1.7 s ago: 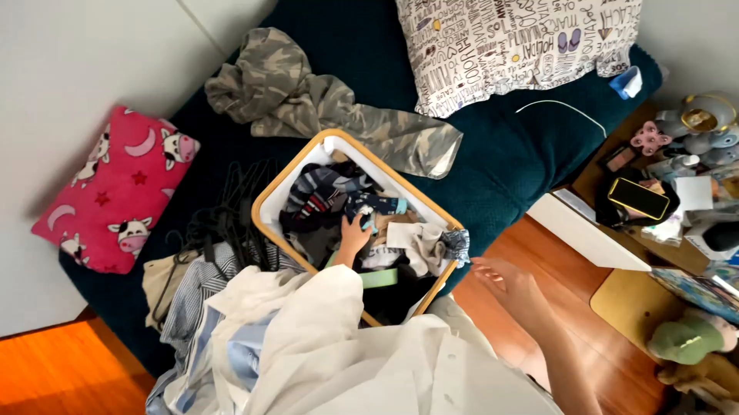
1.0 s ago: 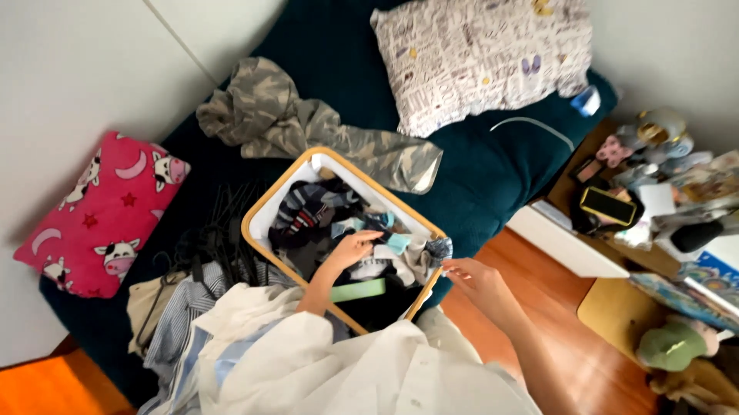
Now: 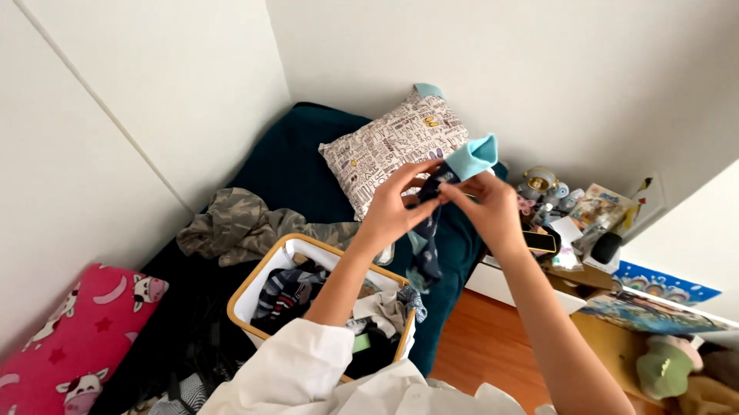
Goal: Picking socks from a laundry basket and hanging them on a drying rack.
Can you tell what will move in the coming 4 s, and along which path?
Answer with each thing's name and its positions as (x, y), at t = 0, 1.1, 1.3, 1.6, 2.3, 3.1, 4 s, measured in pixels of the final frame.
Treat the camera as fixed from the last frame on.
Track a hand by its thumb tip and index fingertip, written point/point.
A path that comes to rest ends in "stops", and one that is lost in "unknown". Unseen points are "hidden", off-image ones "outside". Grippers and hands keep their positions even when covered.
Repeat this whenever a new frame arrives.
navy patterned sock with light blue cuff: (435, 196) (476, 257) (486, 259) (469, 235) (448, 235) (430, 241) (484, 264)
left hand: (440, 203)/(440, 161) (462, 254)/(456, 250) (461, 290)/(454, 277) (425, 236)/(421, 238) (431, 235)/(432, 235) (393, 222)/(391, 216) (401, 261)/(410, 260)
right hand: (446, 190)/(450, 180) (533, 202)/(527, 196) (534, 212)/(522, 208) (526, 212)/(519, 205) (467, 226)/(464, 214) (445, 256)/(455, 251) (528, 273)/(537, 265)

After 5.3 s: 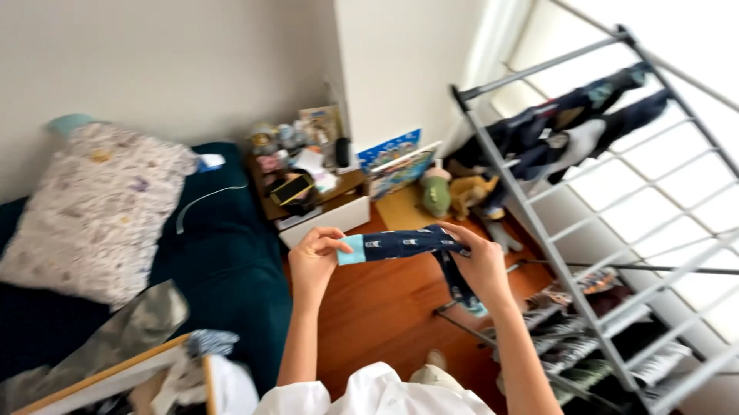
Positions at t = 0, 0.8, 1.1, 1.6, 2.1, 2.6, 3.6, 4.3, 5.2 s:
navy patterned sock with light blue cuff: (421, 241) (573, 151) (603, 101) (578, 81) (550, 42) (580, 34) (550, 75) (548, 75) (553, 68)
left hand: (340, 251)/(349, 247) (467, 169)/(472, 172) (502, 141)/(504, 142) (473, 97)/(476, 99) (475, 111)/(482, 107) (483, 114)/(490, 111) (487, 112)/(490, 111) (486, 111)/(490, 111) (490, 121)/(494, 119)
right hand: (450, 252)/(442, 220) (563, 215)/(568, 187) (609, 194)/(617, 158) (596, 162)/(607, 141) (554, 133)/(570, 113) (564, 108)/(579, 93) (532, 142)/(543, 134) (526, 127)/(546, 118) (540, 136)/(541, 126)

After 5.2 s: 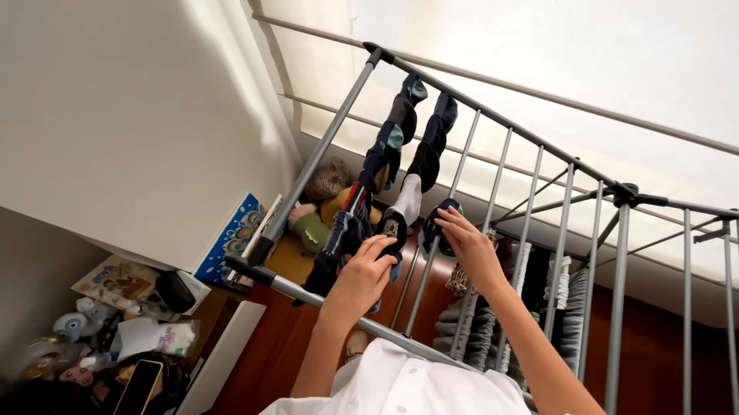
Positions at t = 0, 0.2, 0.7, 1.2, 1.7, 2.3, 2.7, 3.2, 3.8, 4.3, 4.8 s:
navy patterned sock with light blue cuff: (438, 224) (434, 224) (442, 207) (451, 175) (455, 152) (461, 142) (461, 126) stops
left hand: (391, 270)/(393, 263) (391, 270)/(393, 263) (389, 269)/(391, 263) (389, 262)/(390, 257) (385, 264)/(388, 258) (387, 264)/(390, 258) (387, 269)/(389, 263) (378, 277)/(381, 270) (382, 274)/(385, 265) (379, 269)/(382, 262) (309, 305)/(319, 302)
right hand: (443, 233)/(435, 219) (444, 230)/(437, 220) (444, 208)/(438, 202) (450, 175)/(446, 169) (452, 144)/(450, 141) (452, 143)/(456, 130) (483, 243)/(480, 225) (521, 268)/(519, 255) (491, 300)/(492, 288) (519, 352)/(520, 339) (614, 397)/(608, 384)

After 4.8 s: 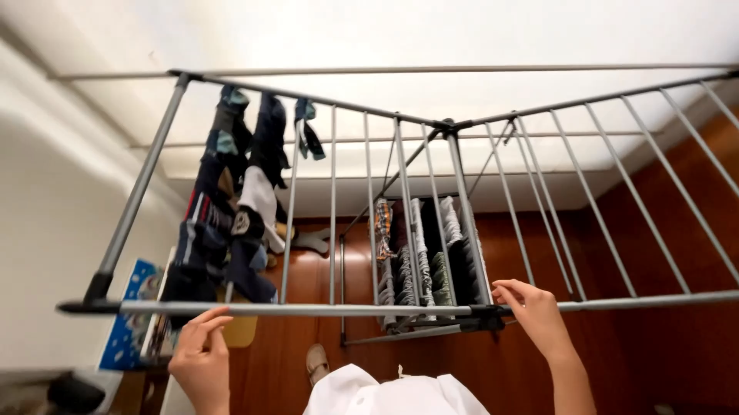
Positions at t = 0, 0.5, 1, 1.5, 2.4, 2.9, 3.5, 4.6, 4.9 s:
left hand: (215, 323)/(224, 316) outside outside outside outside outside outside outside unknown
right hand: (500, 289)/(496, 282) (404, 296)/(395, 292) (392, 381)/(383, 378) outside outside outside outside outside outside

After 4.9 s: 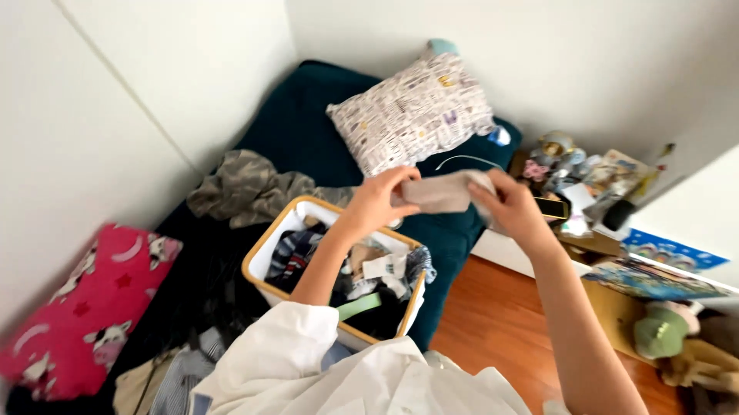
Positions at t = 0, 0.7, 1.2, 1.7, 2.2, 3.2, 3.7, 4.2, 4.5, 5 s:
light gray sock: (445, 193) (446, 210) (468, 243) (509, 299) (520, 308) outside outside outside outside outside
left hand: (416, 212)/(415, 181) (374, 168)/(383, 168) (416, 211)/(412, 198) (488, 319)/(505, 314) (496, 324)/(513, 292) outside outside outside outside outside
right hand: (468, 196)/(473, 197) (480, 194)/(469, 194) (499, 224)/(486, 239) (512, 262)/(507, 253) (526, 280)/(525, 274) outside outside outside outside outside

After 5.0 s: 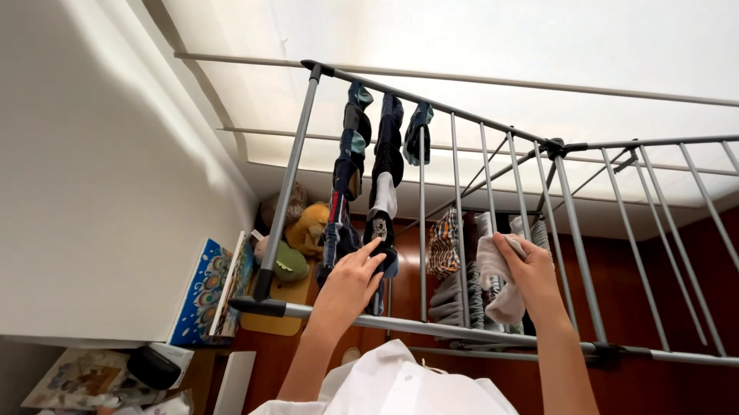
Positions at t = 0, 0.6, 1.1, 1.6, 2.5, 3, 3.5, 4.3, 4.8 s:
light gray sock: (497, 271) (482, 251) (470, 231) (430, 215) (423, 213) (420, 212) (426, 199) (424, 163) (421, 159)
left hand: (382, 275)/(382, 255) (383, 268)/(384, 246) (386, 267)/(383, 240) stops
right hand: (498, 237)/(491, 246) (492, 231)/(486, 234) (470, 213)/(468, 208) (437, 199)/(432, 198) (428, 220)/(423, 215) (422, 207)/(422, 196) (423, 184)/(423, 176) (422, 146)/(420, 144) (421, 167)/(421, 152)

